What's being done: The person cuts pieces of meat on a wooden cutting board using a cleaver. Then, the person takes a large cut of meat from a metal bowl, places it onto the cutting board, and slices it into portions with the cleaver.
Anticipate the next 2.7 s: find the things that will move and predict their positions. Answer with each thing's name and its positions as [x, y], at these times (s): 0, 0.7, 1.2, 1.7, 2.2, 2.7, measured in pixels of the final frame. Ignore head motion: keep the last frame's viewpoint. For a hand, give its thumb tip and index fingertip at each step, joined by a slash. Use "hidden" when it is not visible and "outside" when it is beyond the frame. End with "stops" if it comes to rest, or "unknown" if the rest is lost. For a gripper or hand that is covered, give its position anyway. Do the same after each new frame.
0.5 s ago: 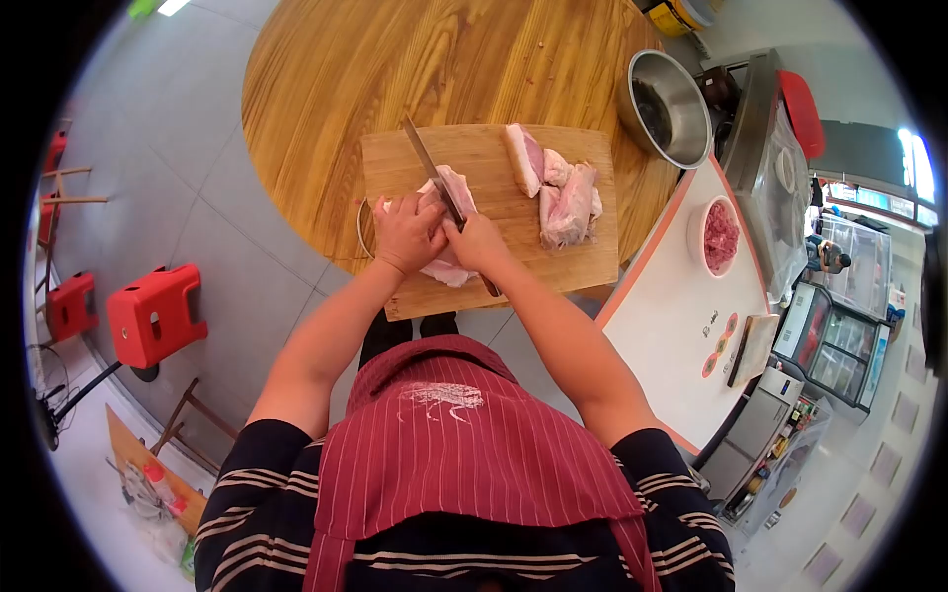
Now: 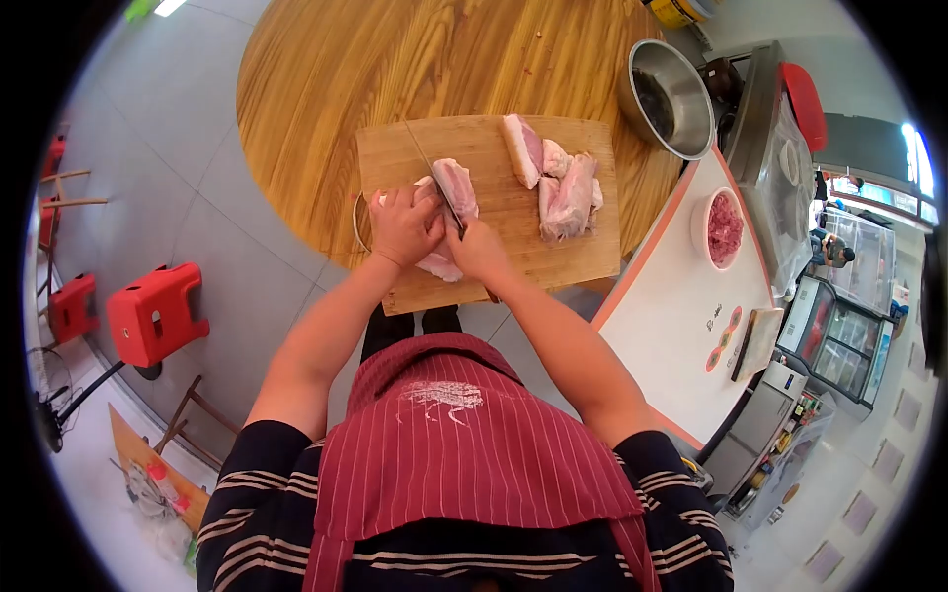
cleaver with dark handle: [441, 195] [442, 181] [532, 222] [450, 247] [452, 243] [444, 223]
strip of raw pork: [459, 189] [459, 189] [542, 200] [525, 204] stops
left hand: [437, 218]/[438, 203] [438, 219]/[438, 204] [438, 221]/[438, 203] [424, 215]/[422, 203] [418, 213]/[419, 200] [415, 208]/[418, 195]
right hand: [450, 230]/[462, 235] [455, 224]/[465, 226] [536, 276]/[543, 282] [476, 294]/[487, 285] [479, 296]/[492, 284] [462, 274]/[474, 272]

